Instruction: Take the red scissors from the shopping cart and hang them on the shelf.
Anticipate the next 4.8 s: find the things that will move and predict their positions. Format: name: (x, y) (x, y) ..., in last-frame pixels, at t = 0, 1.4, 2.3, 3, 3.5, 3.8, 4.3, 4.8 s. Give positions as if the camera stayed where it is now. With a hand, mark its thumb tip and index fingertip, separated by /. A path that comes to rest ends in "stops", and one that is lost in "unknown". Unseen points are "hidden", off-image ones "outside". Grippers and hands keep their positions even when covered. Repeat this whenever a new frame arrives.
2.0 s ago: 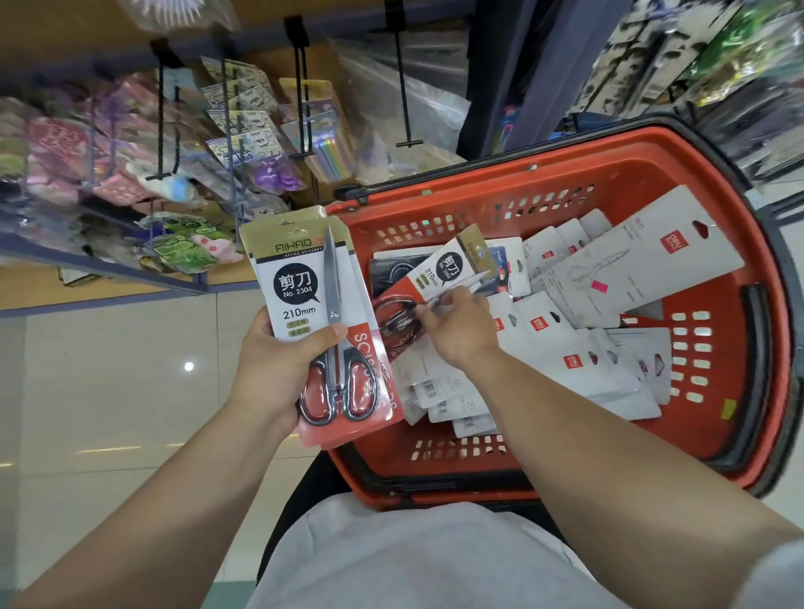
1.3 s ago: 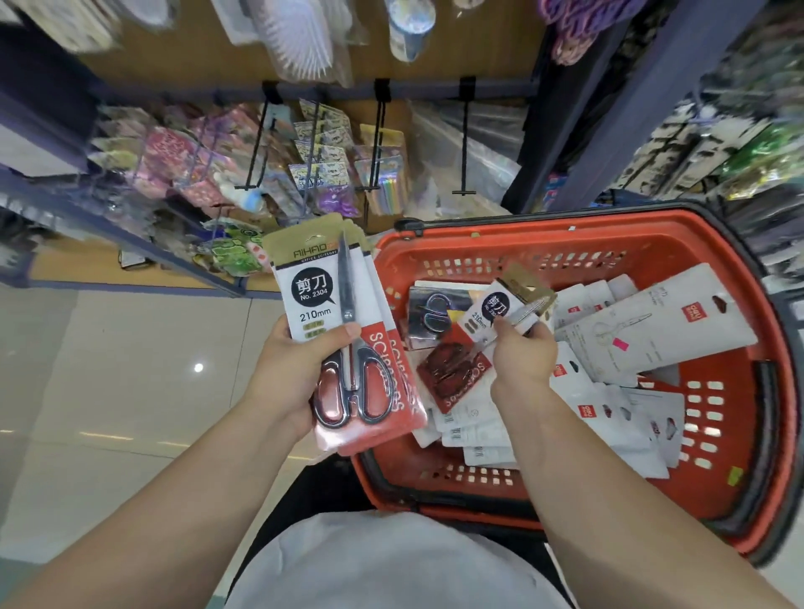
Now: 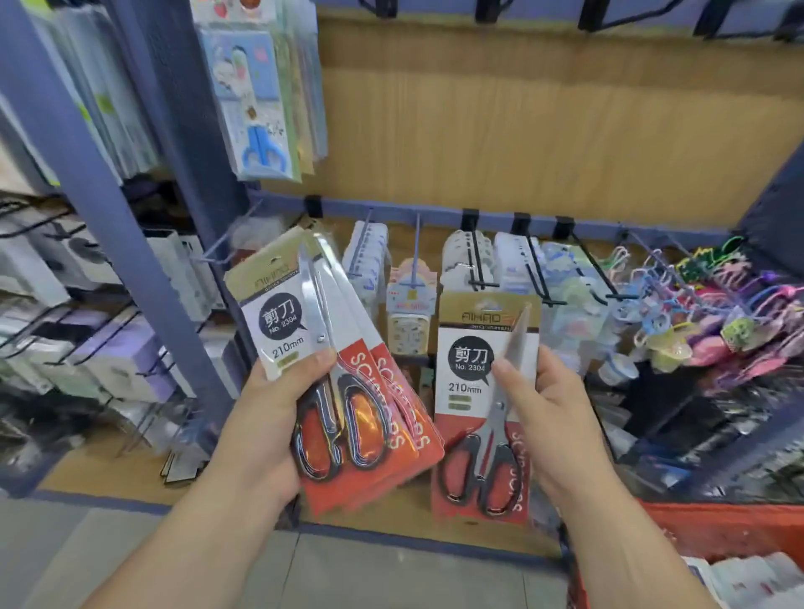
black-handled scissors in red and white pack: (484, 404) (380, 112) (379, 79) (379, 79) (379, 79) hidden hidden hidden
black-handled scissors in red and white pack: (320, 370) (230, 156) (274, 162) (362, 173) (373, 152) (390, 105) (376, 107) (379, 106)
red-handled scissors in red and white pack: hidden hidden hidden (311, 217) (308, 229) (292, 216) (283, 210) (286, 207)
left hand: (333, 362)/(335, 335) (245, 181)/(236, 152) (281, 173)/(262, 163) (332, 229)/(308, 207) (303, 238)/(281, 215) (288, 227)/(266, 202) (279, 222)/(256, 198) (285, 220)/(261, 195)
right hand: (500, 365)/(490, 344) (388, 75)/(386, 78) (314, 226)/(313, 181) (384, 221)/(379, 206) (410, 209)/(400, 197) (421, 184)/(419, 161) (397, 176)/(396, 166) (391, 159)/(390, 161)

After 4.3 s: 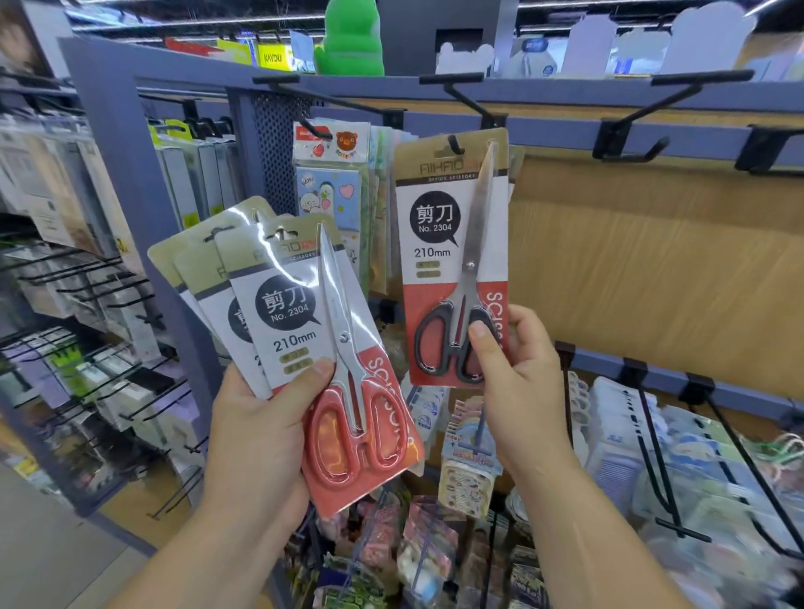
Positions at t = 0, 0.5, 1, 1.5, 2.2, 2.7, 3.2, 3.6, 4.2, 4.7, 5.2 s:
black-handled scissors in red and white pack: (455, 257) (464, 238) (468, 214) (468, 214) (468, 214) hidden hidden hidden hidden hidden hidden
red-handled scissors in red and white pack: (324, 362) (326, 361) (359, 353) (416, 365) (426, 329) (447, 269) (445, 237) (330, 174) stops
red-handled scissors in red and white pack: hidden hidden hidden (330, 333) (317, 371) (300, 364) (267, 327) (242, 311) (229, 316) (215, 300) (340, 258)
red-handled scissors in red and white pack: hidden hidden hidden hidden hidden hidden hidden hidden (309, 334) (298, 356) (299, 335)
red-handled scissors in red and white pack: hidden hidden hidden hidden (234, 313) (192, 292) (191, 257) (253, 258) (270, 298) (245, 277) (235, 258)
left hand: (323, 363)/(306, 331) (330, 363)/(312, 329) (363, 363)/(353, 323) (358, 352)/(365, 333) (307, 350)/(308, 334) (279, 346)/(280, 326) (271, 323)/(275, 300) (309, 330)/(323, 303) (312, 349)/(334, 328) (284, 334)/(294, 310) (277, 311)/(287, 291)
right hand: (474, 322)/(473, 312) (472, 287)/(471, 288) (359, 415)/(391, 329) (414, 387)/(422, 355) (437, 378)/(443, 349) (442, 315)/(457, 298) (453, 272)/(463, 279) (426, 305)/(441, 302) (346, 377)/(375, 364) (367, 372)/(375, 338) (428, 307)/(438, 289)

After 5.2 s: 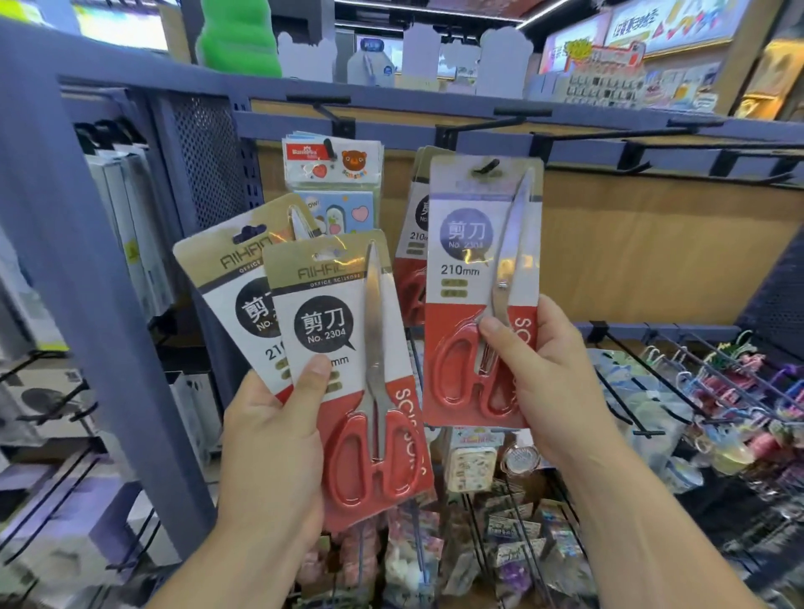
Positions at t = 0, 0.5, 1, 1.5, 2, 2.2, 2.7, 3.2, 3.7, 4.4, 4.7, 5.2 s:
red-handled scissors in red and white pack: (481, 291) (455, 253) (449, 229) (449, 229) (449, 229) hidden hidden hidden hidden hidden hidden hidden
red-handled scissors in red and white pack: (349, 377) (337, 369) (352, 371) (408, 382) (475, 327) (491, 285) (500, 281) (518, 282) hidden hidden hidden hidden
red-handled scissors in red and white pack: (245, 308) (232, 289) (242, 295) (312, 335) (322, 353) (325, 343) (420, 279) (453, 278) (479, 260) (452, 245) (448, 252) (448, 252)
left hand: (316, 357)/(319, 332) (302, 351)/(304, 324) (318, 354)/(321, 330) (334, 360)/(357, 338) (300, 359)/(319, 339) (298, 348)/(318, 330) (371, 277)/(402, 276) (418, 267)/(438, 268) (431, 306)/(446, 329) (413, 319)/(408, 316) (426, 345)/(406, 330) (560, 477)/(532, 425)
right hand: (486, 317)/(486, 298) (452, 288)/(452, 289) (412, 350)/(435, 324) (418, 403)/(419, 365) (479, 362)/(479, 324) (491, 315)/(496, 285) (506, 307)/(508, 306) (532, 329)/(520, 321) (482, 315)/(478, 317) (451, 286)/(450, 294) (472, 309)/(483, 302) (696, 490)/(695, 499)

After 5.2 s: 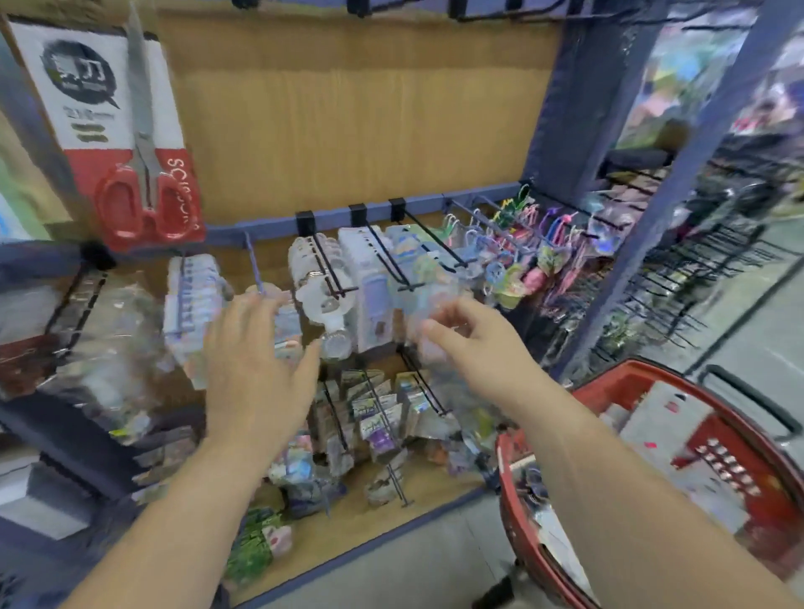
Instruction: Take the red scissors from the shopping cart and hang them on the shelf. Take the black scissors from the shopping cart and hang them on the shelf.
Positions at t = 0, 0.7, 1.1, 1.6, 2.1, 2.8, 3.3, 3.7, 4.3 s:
large black scissors in blue Deli pack: (660, 427) (660, 427) (660, 427) (660, 427) (660, 427) (660, 427) (660, 427) (643, 411) (570, 468)
bunch of blue Deli scissors packs: hidden (616, 519) (616, 519) (625, 515) (602, 489) (611, 490) (621, 459) (580, 460) (540, 468)
left hand: (312, 344)/(282, 304) (601, 535)/(566, 483) (576, 543)/(544, 501) (630, 538)/(570, 492) (608, 538)/(584, 510) (633, 527)/(610, 501) (658, 485)/(628, 450) (614, 488)/(583, 456) (572, 492)/(545, 463)
right hand: (423, 321)/(429, 329) (681, 507)/(689, 518) (668, 499)/(675, 507) (671, 491)/(690, 505) (627, 460)/(612, 468) (629, 462)/(628, 465) (630, 441)/(621, 434) (649, 418)/(653, 421) (603, 477)/(583, 460)

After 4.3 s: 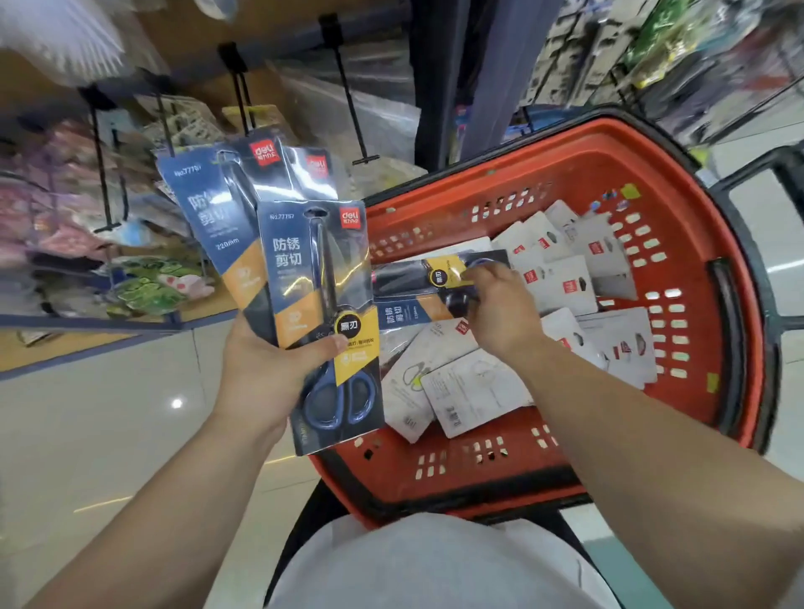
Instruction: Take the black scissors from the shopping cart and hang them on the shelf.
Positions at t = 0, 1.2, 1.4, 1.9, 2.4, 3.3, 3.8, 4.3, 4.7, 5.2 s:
large black scissors in blue Deli pack: (440, 286) (478, 282) (529, 278) (623, 361) (589, 447) hidden hidden hidden hidden hidden
small black scissors in blue Deli pack: hidden hidden (448, 237) (489, 318) (408, 392) outside hidden hidden hidden hidden
bunch of blue Deli scissors packs: (305, 305) (268, 320) (311, 319) (385, 326) (294, 303) outside hidden hidden hidden hidden
left hand: (346, 345)/(313, 299) (314, 358)/(279, 307) (354, 351)/(318, 303) (472, 363)/(432, 300) (471, 402)/(399, 329) outside unknown
right hand: (476, 306)/(464, 278) (471, 307)/(504, 278) (503, 268)/(513, 243) (562, 294)/(553, 293) (527, 357)/(492, 322) outside unknown

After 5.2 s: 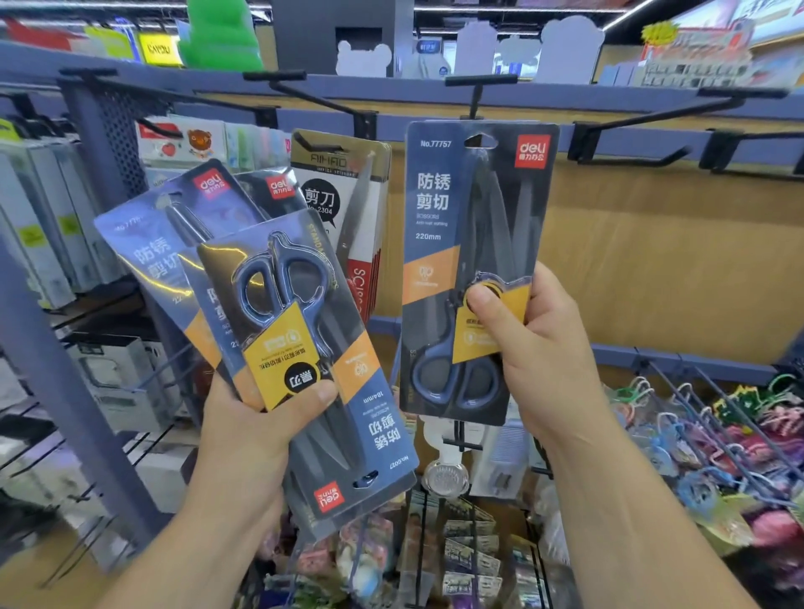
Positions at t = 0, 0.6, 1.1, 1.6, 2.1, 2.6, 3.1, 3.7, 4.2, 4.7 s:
large black scissors in blue Deli pack: (475, 272) (467, 277) (461, 259) (459, 234) (478, 252) stops
small black scissors in blue Deli pack: (308, 367) (313, 364) (311, 361) (319, 375) (334, 365) (385, 342) (419, 316) (416, 310) (433, 322) (510, 328)
bunch of blue Deli scissors packs: (176, 257) (183, 251) (179, 240) (177, 264) (213, 267) (266, 334) (295, 342) (289, 346) (276, 340) (272, 341)
left hand: (340, 395)/(292, 345) (331, 392)/(301, 344) (328, 387)/(294, 343) (349, 404)/(309, 358) (368, 409)/(330, 358) (362, 399)/(341, 345) (399, 423)/(353, 354) (358, 398)/(341, 357) (326, 399)/(298, 361) (320, 401)/(294, 366)
right hand: (473, 286)/(476, 275) (472, 281)/(475, 273) (463, 253)/(465, 249) (450, 263)/(485, 232) (374, 435)/(394, 402) (401, 409)/(410, 391) (423, 377)/(424, 372) (413, 365)/(420, 361) (446, 391)/(456, 365) (583, 360)/(590, 343)

